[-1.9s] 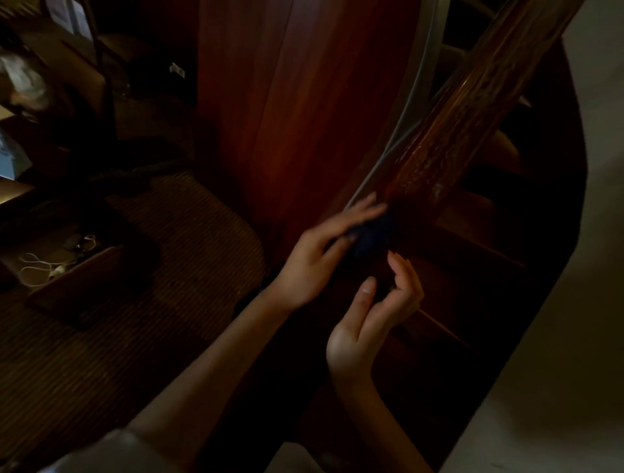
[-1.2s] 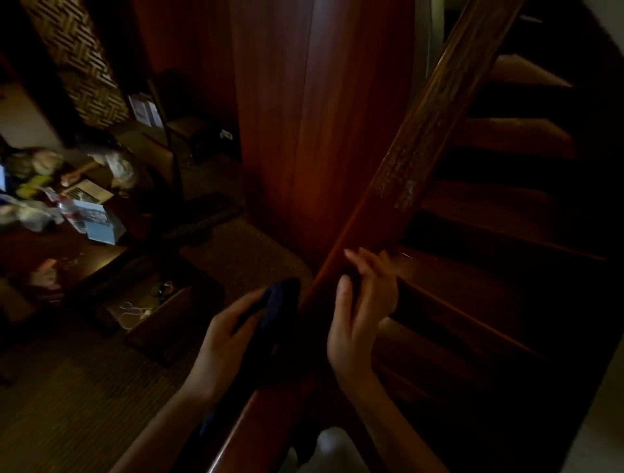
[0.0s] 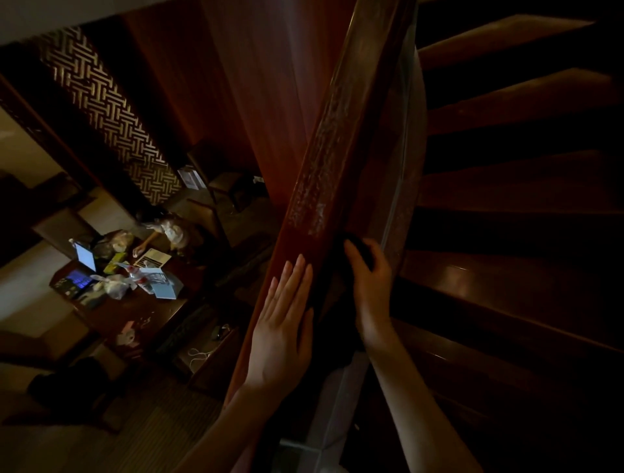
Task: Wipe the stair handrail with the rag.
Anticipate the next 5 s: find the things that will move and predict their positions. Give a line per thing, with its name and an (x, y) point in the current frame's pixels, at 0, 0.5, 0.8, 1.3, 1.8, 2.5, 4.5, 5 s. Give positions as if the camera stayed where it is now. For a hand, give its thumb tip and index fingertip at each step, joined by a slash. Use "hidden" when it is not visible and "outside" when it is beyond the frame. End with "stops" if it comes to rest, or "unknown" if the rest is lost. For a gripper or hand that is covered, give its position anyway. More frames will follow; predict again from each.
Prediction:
dark blue rag: (349, 278) (353, 279) (350, 280) (369, 213) (356, 226) (306, 263) (251, 249) (250, 249)
left hand: (310, 305)/(306, 265) (309, 306)/(305, 263) (307, 305)/(307, 264) (307, 305)/(308, 263) (308, 305)/(309, 263) (280, 305)/(278, 265) (228, 220)/(237, 207) (238, 224)/(236, 205)
right hand: (344, 243)/(345, 238) (347, 232)/(348, 236) (343, 245)/(345, 249) (369, 168)/(371, 175) (359, 194)/(361, 197) (293, 254)/(292, 245) (236, 198)/(253, 192) (290, 206)/(317, 175)

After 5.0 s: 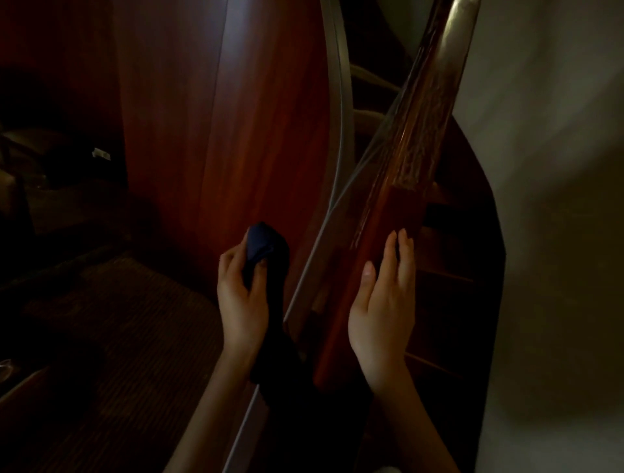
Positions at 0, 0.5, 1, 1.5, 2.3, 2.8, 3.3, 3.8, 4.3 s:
dark blue rag: (271, 293) (314, 299) (322, 262) (328, 259) (347, 204) (312, 288) (355, 188) (315, 284) (360, 192)
left hand: (259, 258)/(252, 231) (334, 291)/(331, 266) (343, 234)/(342, 229) (342, 242)/(343, 230) (361, 195)/(364, 184) (333, 278)/(339, 259) (367, 187)/(366, 165) (336, 265)/(346, 250) (359, 194)/(376, 174)

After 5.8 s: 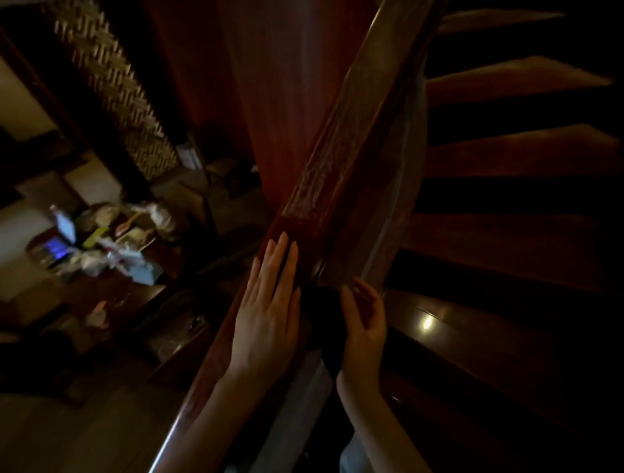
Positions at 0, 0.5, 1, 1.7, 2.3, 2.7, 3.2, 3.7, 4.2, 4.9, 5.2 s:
dark blue rag: (330, 322) (318, 283) (322, 303) (360, 239) (382, 183) (349, 254) (382, 220) (334, 248) (345, 240) (329, 216) (340, 182)
left hand: (296, 285)/(289, 243) (288, 282)/(283, 244) (289, 283)/(286, 245) (287, 286)/(287, 246) (290, 285)/(290, 242) (289, 287)/(289, 243) (290, 285)/(287, 242) (290, 287)/(284, 246) (289, 288)/(281, 246) (273, 283)/(250, 255) (271, 283)/(252, 253)
right hand: (341, 292)/(348, 278) (323, 232)/(335, 224) (329, 253)/(334, 249) (358, 201)/(358, 198) (391, 132)/(398, 126) (345, 230)/(348, 225) (362, 198)/(366, 193) (332, 214)/(340, 206) (288, 228)/(291, 185) (295, 203)/(285, 172) (258, 167)/(252, 133)

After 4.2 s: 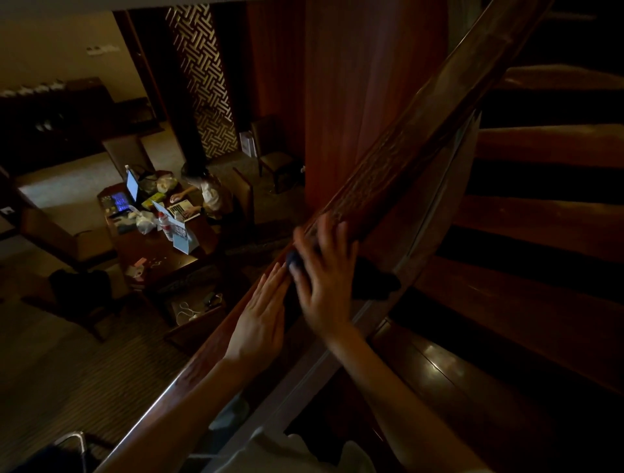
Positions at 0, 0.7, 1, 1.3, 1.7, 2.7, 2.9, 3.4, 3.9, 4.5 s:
dark blue rag: (336, 278) (330, 255) (349, 227) (340, 233) (296, 298) (308, 279) (312, 241) (231, 227) (278, 229) (292, 234)
left hand: (284, 303)/(287, 268) (273, 296)/(262, 268) (271, 296)/(264, 267) (268, 297)/(262, 268) (239, 299)/(224, 274) (275, 251)/(275, 231) (301, 220)/(302, 197) (237, 188)/(223, 170) (287, 219)/(296, 213) (305, 229)/(307, 226)
right hand: (294, 257)/(305, 224) (306, 238)/(305, 211) (285, 201)/(288, 172) (328, 208)/(336, 180) (255, 291)/(248, 264) (307, 220)/(290, 205) (312, 189)/(289, 177) (315, 210)/(337, 189) (317, 208)/(344, 188) (321, 211)/(346, 191)

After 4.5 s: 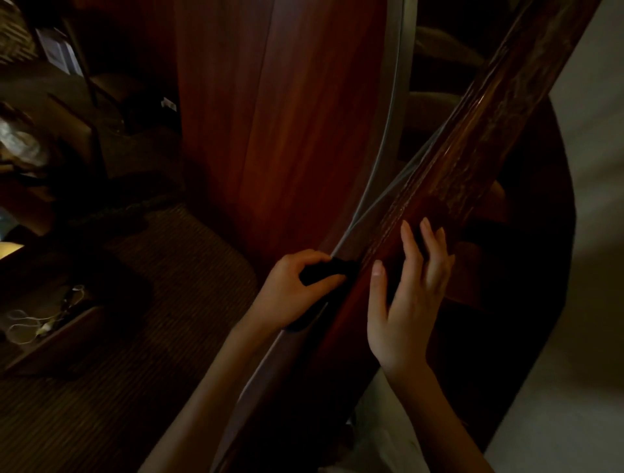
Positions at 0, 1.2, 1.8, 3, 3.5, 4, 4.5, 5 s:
dark blue rag: (324, 281) (393, 180) (322, 295) (418, 158) (336, 281) outside (461, 269) (427, 232)
left hand: (343, 274)/(345, 269) (403, 179)/(402, 183) (335, 287)/(348, 266) (420, 162)/(429, 155) (353, 269)/(359, 265) outside (408, 252)/(427, 211) (382, 259)/(377, 215)
right hand: (383, 259)/(408, 226) (386, 256)/(406, 226) (383, 258)/(402, 227) (410, 257)/(421, 229) (413, 260)/(417, 230) outside (475, 272)/(467, 244) (408, 192)/(413, 169)

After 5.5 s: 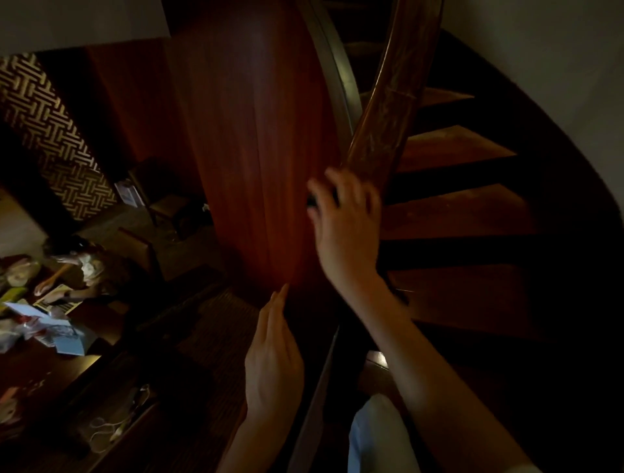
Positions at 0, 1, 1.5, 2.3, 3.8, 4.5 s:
dark blue rag: (341, 234) (382, 243) (393, 201) (388, 249) (376, 269) (348, 233)
left hand: (284, 322)/(283, 284) (332, 257)/(343, 216) (337, 255)/(341, 216) (328, 259)/(342, 217) (338, 255)/(344, 216) (328, 251)/(305, 206)
right hand: (314, 205)/(317, 179) (383, 218)/(387, 216) (393, 183)/(397, 179) (380, 228)/(375, 234) (367, 261)/(377, 250) (357, 233)/(350, 213)

